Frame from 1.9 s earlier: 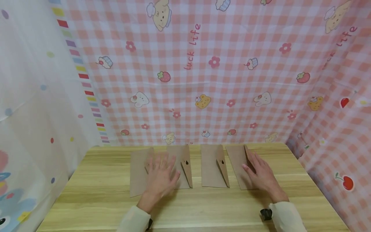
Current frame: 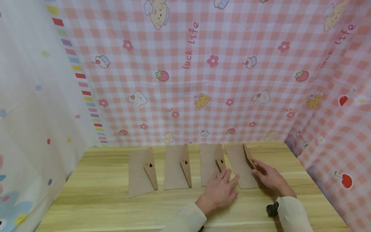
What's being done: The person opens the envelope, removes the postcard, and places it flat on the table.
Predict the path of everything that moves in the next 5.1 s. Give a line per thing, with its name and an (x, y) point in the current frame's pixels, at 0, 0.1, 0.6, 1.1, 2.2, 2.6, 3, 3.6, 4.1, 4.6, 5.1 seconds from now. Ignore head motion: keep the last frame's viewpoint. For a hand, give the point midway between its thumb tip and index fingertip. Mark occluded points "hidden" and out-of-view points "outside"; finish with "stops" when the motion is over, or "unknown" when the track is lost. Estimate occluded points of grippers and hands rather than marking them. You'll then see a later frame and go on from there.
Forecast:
left hand: (236, 180) (241, 182) (248, 185) (249, 189) unknown

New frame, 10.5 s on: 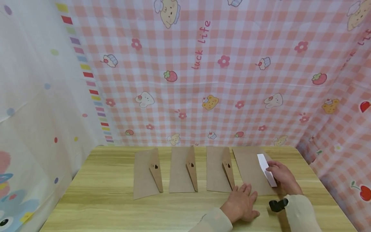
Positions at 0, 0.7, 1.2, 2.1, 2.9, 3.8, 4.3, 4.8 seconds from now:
right hand: (263, 163) (264, 165) (263, 166) (264, 165) (266, 165) (270, 164) (272, 164) (276, 164)

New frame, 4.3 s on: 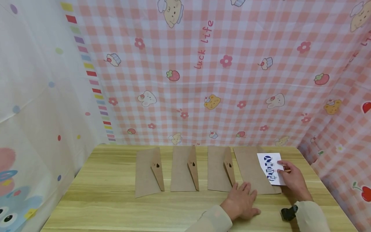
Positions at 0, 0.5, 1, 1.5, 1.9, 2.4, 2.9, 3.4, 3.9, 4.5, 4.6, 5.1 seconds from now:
white postcard with blue logo: (271, 169) (272, 169) (274, 169) (276, 168) (276, 168) (276, 167) (277, 167) (280, 166) (283, 166) (285, 167) stops
right hand: (274, 164) (277, 164) (279, 165) (280, 165) (280, 165) (280, 164) (281, 163) (283, 162) (286, 162) (289, 163) stops

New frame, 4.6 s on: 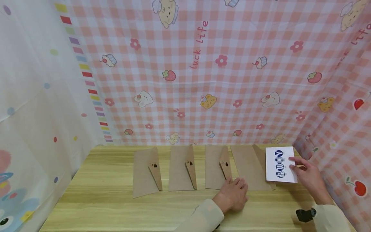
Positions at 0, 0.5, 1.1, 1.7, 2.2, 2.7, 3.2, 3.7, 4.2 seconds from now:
white postcard with blue logo: (281, 164) (281, 166) (280, 170) (281, 176) (283, 184) (279, 194) (280, 207) (278, 213) (277, 213)
right hand: (285, 160) (285, 161) (282, 166) (282, 170) (281, 176) (280, 183) (281, 195) (281, 201) (279, 202)

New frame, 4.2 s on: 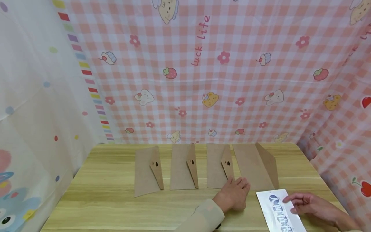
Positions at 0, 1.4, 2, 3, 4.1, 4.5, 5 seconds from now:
white postcard with blue logo: (280, 214) (276, 216) (275, 215) (274, 215) (270, 216) stops
right hand: (282, 202) (279, 202) (278, 201) (278, 201) (275, 184) (263, 179) (249, 172)

